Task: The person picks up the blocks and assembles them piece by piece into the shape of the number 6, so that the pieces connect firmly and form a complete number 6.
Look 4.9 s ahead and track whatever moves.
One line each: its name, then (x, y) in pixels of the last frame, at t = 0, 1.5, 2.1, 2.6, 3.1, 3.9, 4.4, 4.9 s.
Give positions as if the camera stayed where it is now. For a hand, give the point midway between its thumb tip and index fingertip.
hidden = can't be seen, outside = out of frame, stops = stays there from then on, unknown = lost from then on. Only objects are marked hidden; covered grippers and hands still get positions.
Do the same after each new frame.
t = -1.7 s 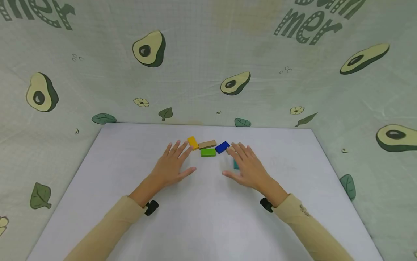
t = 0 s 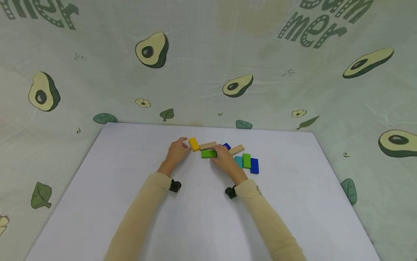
yellow block: (194, 144) (194, 145) (193, 147) (193, 150) (191, 148) (190, 151) (198, 158) (206, 160)
green block: (208, 154) (208, 155) (208, 157) (205, 163) (205, 170) (202, 174) (204, 181) (207, 184)
left hand: (189, 143) (192, 144) (191, 146) (192, 148) (192, 149) (192, 154) (199, 161) (207, 162)
right hand: (211, 154) (210, 156) (211, 159) (208, 167) (207, 174) (204, 179) (206, 186) (209, 189)

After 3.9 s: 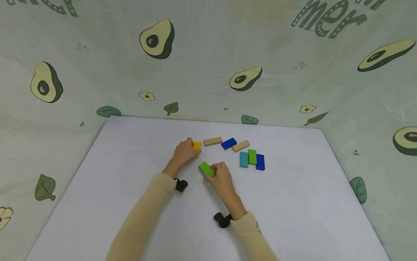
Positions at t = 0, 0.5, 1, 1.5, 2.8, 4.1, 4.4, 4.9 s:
yellow block: (195, 146) (204, 153) (211, 155) stops
green block: (207, 170) (209, 176) (212, 179) (208, 178) (203, 170) stops
left hand: (196, 149) (204, 156) (212, 157) stops
right hand: (209, 174) (211, 181) (214, 184) (210, 183) (204, 175) stops

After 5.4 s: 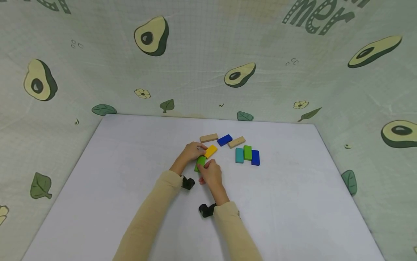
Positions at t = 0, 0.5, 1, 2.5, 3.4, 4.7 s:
teal block: (239, 155) (239, 155) (239, 155) (239, 155) (239, 155) (234, 164)
left hand: (207, 152) (201, 155) (199, 160) stops
right hand: (201, 168) (201, 169) (202, 168) (242, 160) (242, 161) (238, 172)

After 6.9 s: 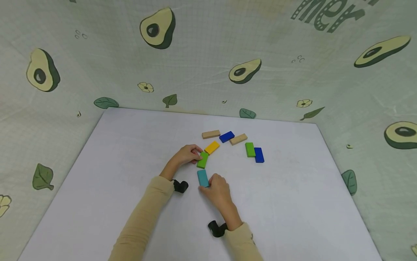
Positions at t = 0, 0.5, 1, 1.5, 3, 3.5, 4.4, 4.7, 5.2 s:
left hand: (203, 157) (203, 156) (203, 156) (203, 156) (203, 156) (203, 156) (202, 156) (201, 158) (196, 163)
right hand: (205, 189) (203, 187) (203, 187) (203, 187) (203, 188) (203, 188) (210, 182) (219, 176) (243, 163)

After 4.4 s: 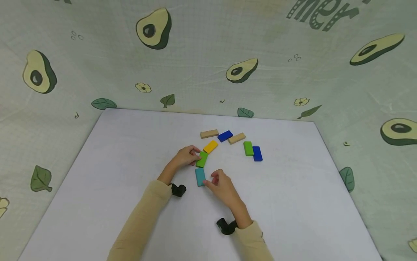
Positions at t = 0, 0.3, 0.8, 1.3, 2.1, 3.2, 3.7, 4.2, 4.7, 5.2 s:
dark blue block: (257, 153) (257, 153) (257, 153) (257, 153) (258, 153) (258, 153) (259, 154) (247, 163) (231, 175) (221, 184)
left hand: (201, 156) (199, 157) (195, 162) (196, 171) (199, 176) stops
right hand: (208, 181) (218, 175) (241, 162) (260, 154) (262, 155) (262, 156) (264, 157) (251, 167) (235, 180) (225, 190)

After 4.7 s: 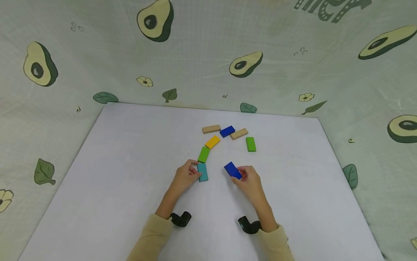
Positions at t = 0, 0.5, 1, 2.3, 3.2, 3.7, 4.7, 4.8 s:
dark blue block: (233, 171) (223, 180) (217, 185) (212, 189) stops
right hand: (236, 176) (226, 185) (221, 190) (214, 195) stops

